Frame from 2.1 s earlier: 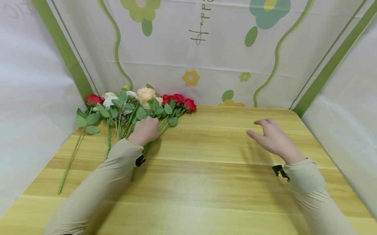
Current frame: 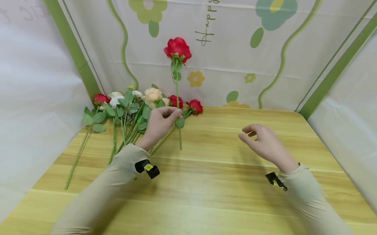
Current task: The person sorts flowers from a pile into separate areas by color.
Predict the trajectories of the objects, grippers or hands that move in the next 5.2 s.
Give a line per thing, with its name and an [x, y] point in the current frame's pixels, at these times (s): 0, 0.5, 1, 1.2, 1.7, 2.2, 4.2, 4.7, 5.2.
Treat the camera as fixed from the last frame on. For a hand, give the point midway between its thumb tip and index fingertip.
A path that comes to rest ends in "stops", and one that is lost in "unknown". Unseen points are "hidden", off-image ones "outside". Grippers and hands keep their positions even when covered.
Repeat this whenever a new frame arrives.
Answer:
red rose: [178, 93] [203, 90] [212, 99] [216, 101] [218, 104] [237, 110] hidden hidden [309, 137]
left hand: [181, 112] [204, 121] [216, 127] [218, 129] [220, 134] [198, 133] [164, 136] stops
right hand: [241, 134] [216, 142] [211, 142] [211, 144] [218, 143] [239, 141] unknown

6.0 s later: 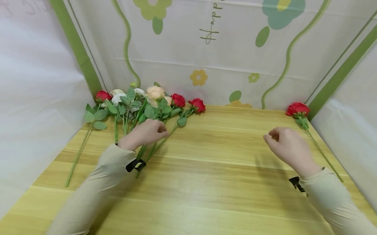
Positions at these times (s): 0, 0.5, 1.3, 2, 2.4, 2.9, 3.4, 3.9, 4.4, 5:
red rose: [172, 132] [172, 132] [172, 132] [176, 115] [178, 101] [194, 104] [200, 112] [203, 112] [204, 117] [209, 119]
left hand: [168, 135] [163, 137] [160, 141] [165, 132] [178, 121] [198, 130] [208, 135] [211, 136] [211, 138] [214, 143]
right hand: [268, 137] [259, 138] [256, 140] [258, 141] [253, 140] [227, 150] [214, 146] [209, 148] [209, 150] [210, 152]

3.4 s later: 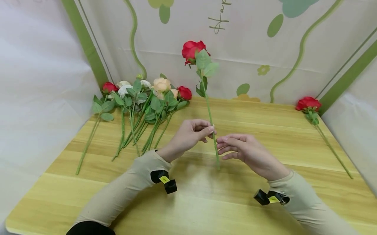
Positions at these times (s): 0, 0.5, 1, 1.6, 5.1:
red rose: [208, 106] [211, 107] [212, 111] [216, 113] hidden
left hand: [215, 130] [218, 131] [218, 133] [222, 138] [175, 138]

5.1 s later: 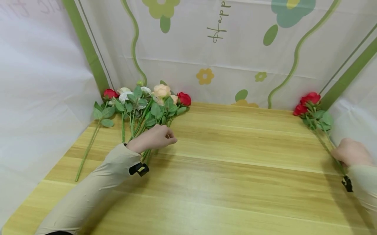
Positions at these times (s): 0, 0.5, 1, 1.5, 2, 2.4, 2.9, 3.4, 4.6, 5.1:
red rose: [169, 123] [169, 123] [169, 123] [169, 123] [169, 123] [169, 126] [171, 127] [172, 128] [192, 108] [203, 115]
left hand: [175, 143] [174, 141] [169, 134] [166, 131] [162, 134] [163, 136] [164, 138] [166, 138] [191, 133] [201, 138]

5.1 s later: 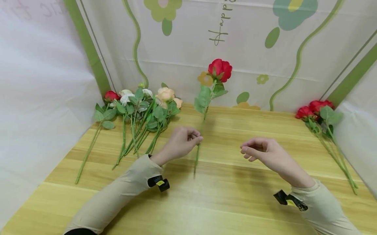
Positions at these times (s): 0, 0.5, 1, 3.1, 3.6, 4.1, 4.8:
red rose: [204, 117] [215, 114] [224, 118] hidden hidden hidden [312, 146]
left hand: [203, 140] [213, 147] [219, 155] [168, 142] [164, 143] [153, 136] [153, 132]
right hand: [243, 149] [230, 143] [219, 142] unknown

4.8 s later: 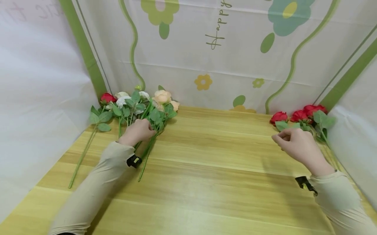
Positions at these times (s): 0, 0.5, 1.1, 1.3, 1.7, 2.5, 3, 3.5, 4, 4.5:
peach rose: [148, 121] [147, 123] [149, 123] [156, 120] [165, 113] [205, 130] [210, 134] [214, 141] [223, 140] [264, 132]
left hand: [150, 134] [150, 136] [151, 135] [154, 132] [167, 124] [207, 148] [211, 153] [214, 162] [209, 170] [193, 163]
right hand: [276, 138] [264, 142] [257, 147] [255, 148] [253, 149] [227, 152] [214, 149] [213, 152] [224, 148] [268, 138]

